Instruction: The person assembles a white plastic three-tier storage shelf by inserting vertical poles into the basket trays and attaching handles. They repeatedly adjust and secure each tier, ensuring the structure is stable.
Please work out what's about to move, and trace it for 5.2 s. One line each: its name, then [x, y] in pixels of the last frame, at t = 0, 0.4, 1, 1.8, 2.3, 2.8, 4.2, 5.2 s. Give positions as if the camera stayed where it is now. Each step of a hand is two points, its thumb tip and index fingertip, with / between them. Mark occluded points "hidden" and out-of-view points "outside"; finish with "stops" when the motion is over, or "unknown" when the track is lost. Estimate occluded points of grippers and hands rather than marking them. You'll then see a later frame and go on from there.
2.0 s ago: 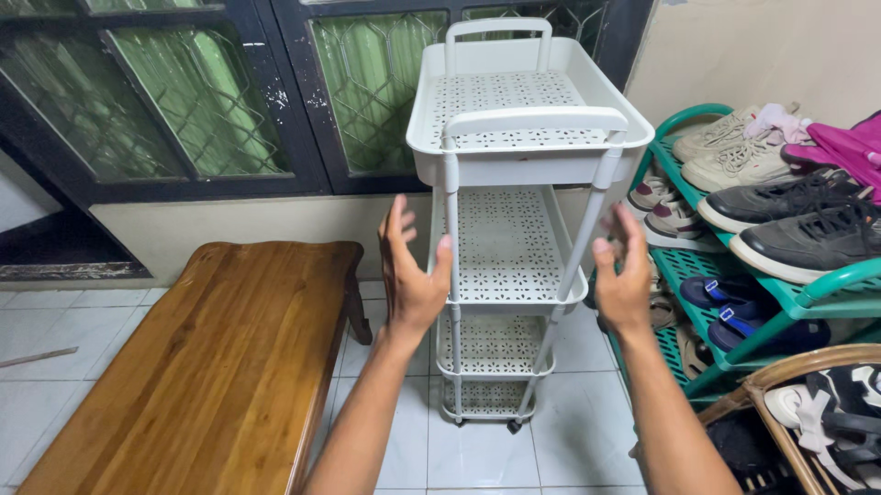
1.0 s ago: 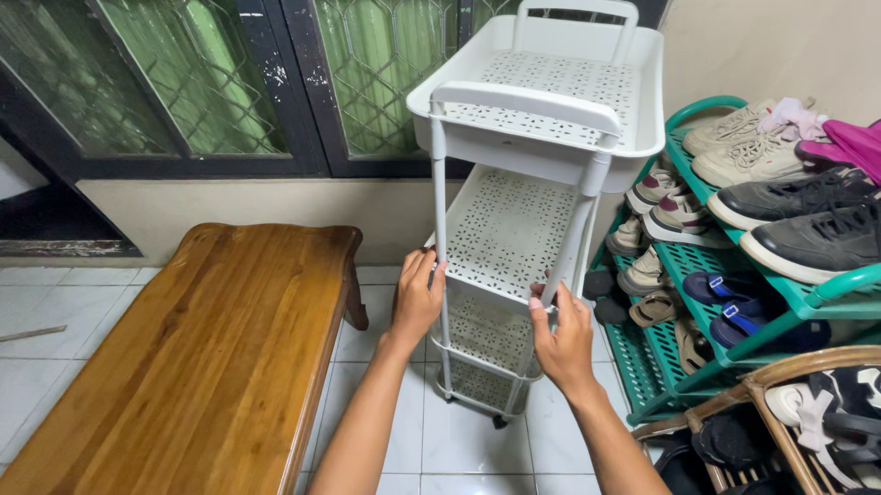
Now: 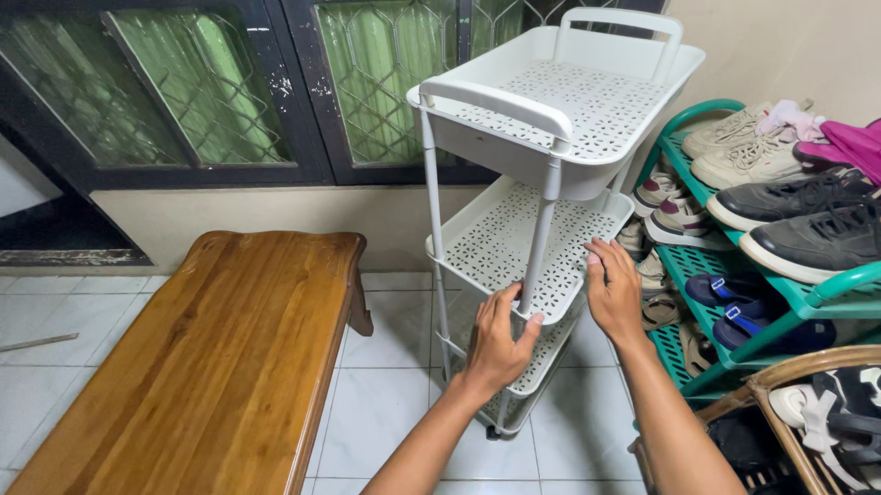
white plastic tiered storage cart: [529, 242] [528, 243] [517, 244] [508, 240] [506, 238] [506, 240] [508, 247] [507, 229]
left hand: [535, 313]/[518, 284] [526, 307]/[517, 294] [441, 283]/[439, 274] [425, 246]/[417, 242] [424, 239]/[417, 251] [420, 236]/[412, 248] [450, 176]/[410, 119] [439, 174]/[409, 145]
right hand: [592, 259]/[586, 247] [583, 275]/[576, 271] [524, 307]/[526, 283] [627, 215]/[657, 199] [636, 228]/[619, 234] [634, 242]/[622, 249] [677, 159]/[747, 119] [606, 162]/[664, 133]

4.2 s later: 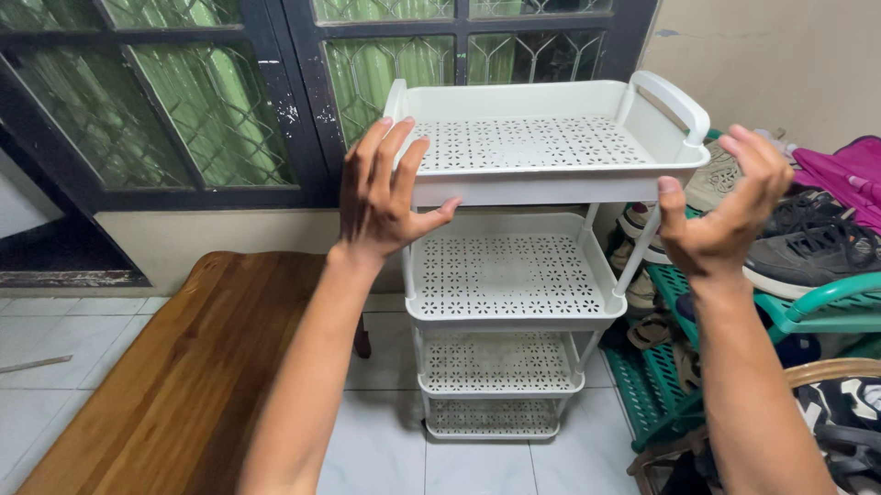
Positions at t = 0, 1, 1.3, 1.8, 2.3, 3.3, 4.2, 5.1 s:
left hand: [455, 198]/[421, 146] [445, 196]/[418, 169] [444, 203]/[396, 154] [420, 219]/[410, 240] [420, 225]/[403, 239] [418, 225]/[409, 241] [424, 322]/[422, 316] [421, 328]/[422, 323]
right hand: [663, 186]/[723, 152] [598, 188]/[650, 163] [698, 175]/[711, 158] [629, 204]/[634, 199] [635, 194]/[640, 212] [629, 206]/[634, 215] [582, 319]/[590, 306] [581, 315]/[594, 295]

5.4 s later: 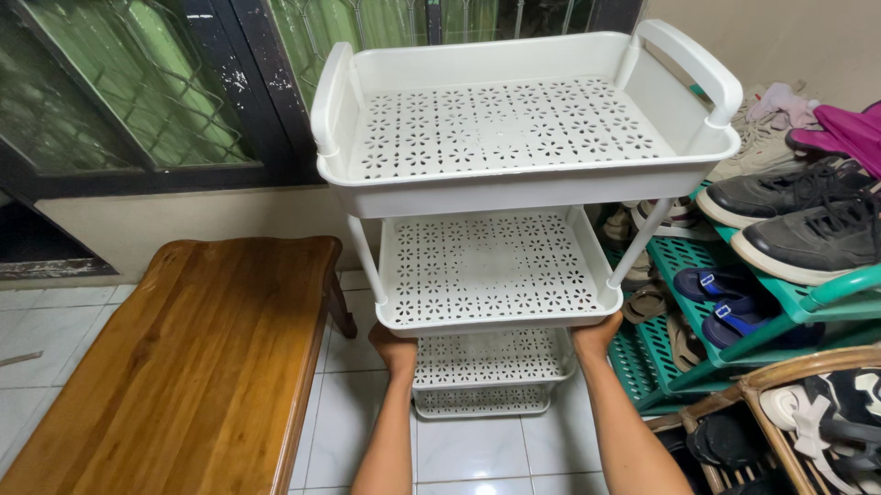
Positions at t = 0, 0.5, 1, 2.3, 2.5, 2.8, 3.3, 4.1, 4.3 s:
left hand: [408, 319]/[403, 314] [405, 319]/[406, 316] [413, 353]/[382, 342] [408, 367]/[405, 360] [409, 367]/[405, 358] [410, 368]/[409, 361] [411, 370]/[410, 358] [354, 285]/[360, 279] [385, 266]/[380, 251]
right hand: [575, 296]/[593, 285] [579, 305]/[585, 288] [577, 328]/[584, 310] [566, 369]/[571, 345] [568, 371]/[573, 346] [564, 367]/[571, 343] [565, 357]/[569, 343] [567, 354]/[594, 347] [533, 336]/[586, 333]

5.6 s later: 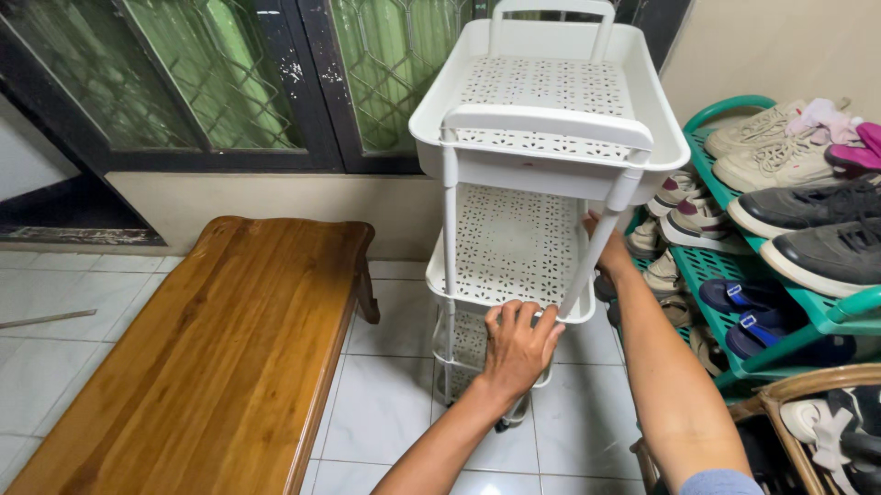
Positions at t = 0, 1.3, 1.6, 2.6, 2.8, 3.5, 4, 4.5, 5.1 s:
left hand: [561, 331]/[556, 309] [485, 206]/[464, 203] [478, 198]/[460, 224] [482, 210]/[451, 223] [477, 203]/[456, 225] [476, 205]/[452, 225] [477, 207]/[454, 226] [480, 206]/[456, 225] [484, 247]/[465, 257]
right hand: [587, 220]/[588, 216] [622, 208]/[600, 207] [624, 198]/[593, 226] [579, 206]/[586, 224] [585, 196]/[581, 215] [565, 230]/[574, 250] [557, 251]/[571, 278] stops

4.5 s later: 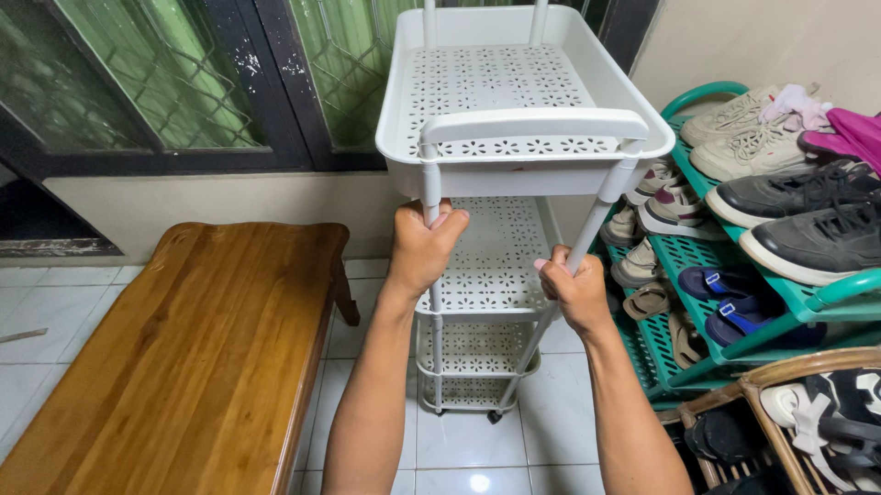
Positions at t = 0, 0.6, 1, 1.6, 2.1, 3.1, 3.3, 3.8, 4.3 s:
left hand: [462, 214]/[438, 236] [468, 255]/[448, 268] [459, 257]/[443, 283] [453, 254]/[444, 281] [458, 263]/[439, 284] [467, 199]/[451, 224] [466, 209]/[440, 222] [420, 244]/[401, 226] [463, 342]/[442, 336]

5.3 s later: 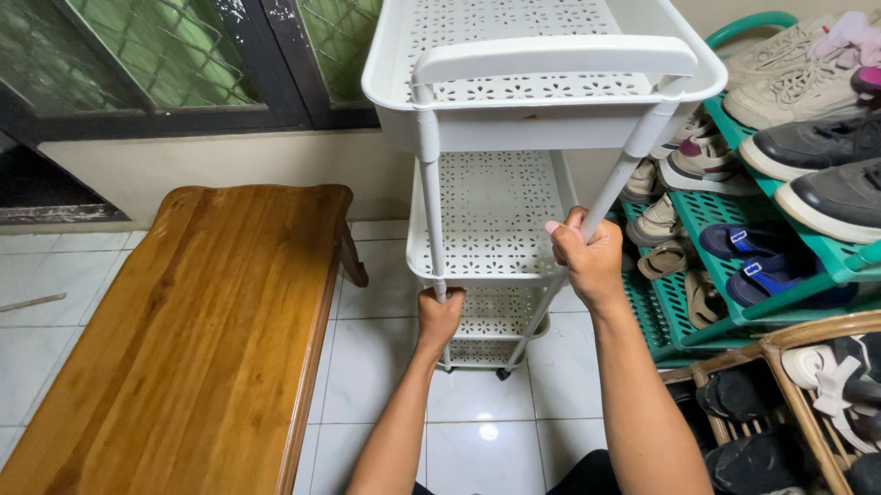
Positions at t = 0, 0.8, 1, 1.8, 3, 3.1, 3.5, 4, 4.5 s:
left hand: [458, 291]/[455, 303] [463, 289]/[459, 303] [461, 288]/[459, 302] [460, 290]/[456, 306] [461, 292]/[458, 306] [461, 292]/[458, 305] [448, 314]/[435, 307] [465, 356]/[445, 340] [455, 348]/[450, 351]
right hand: [552, 227]/[577, 247] [547, 305]/[577, 291] [524, 292]/[534, 295] [524, 290]/[524, 299] [534, 286]/[533, 301] [534, 286]/[533, 301] [530, 289]/[528, 302] [527, 289]/[524, 300] [537, 390]/[549, 375]

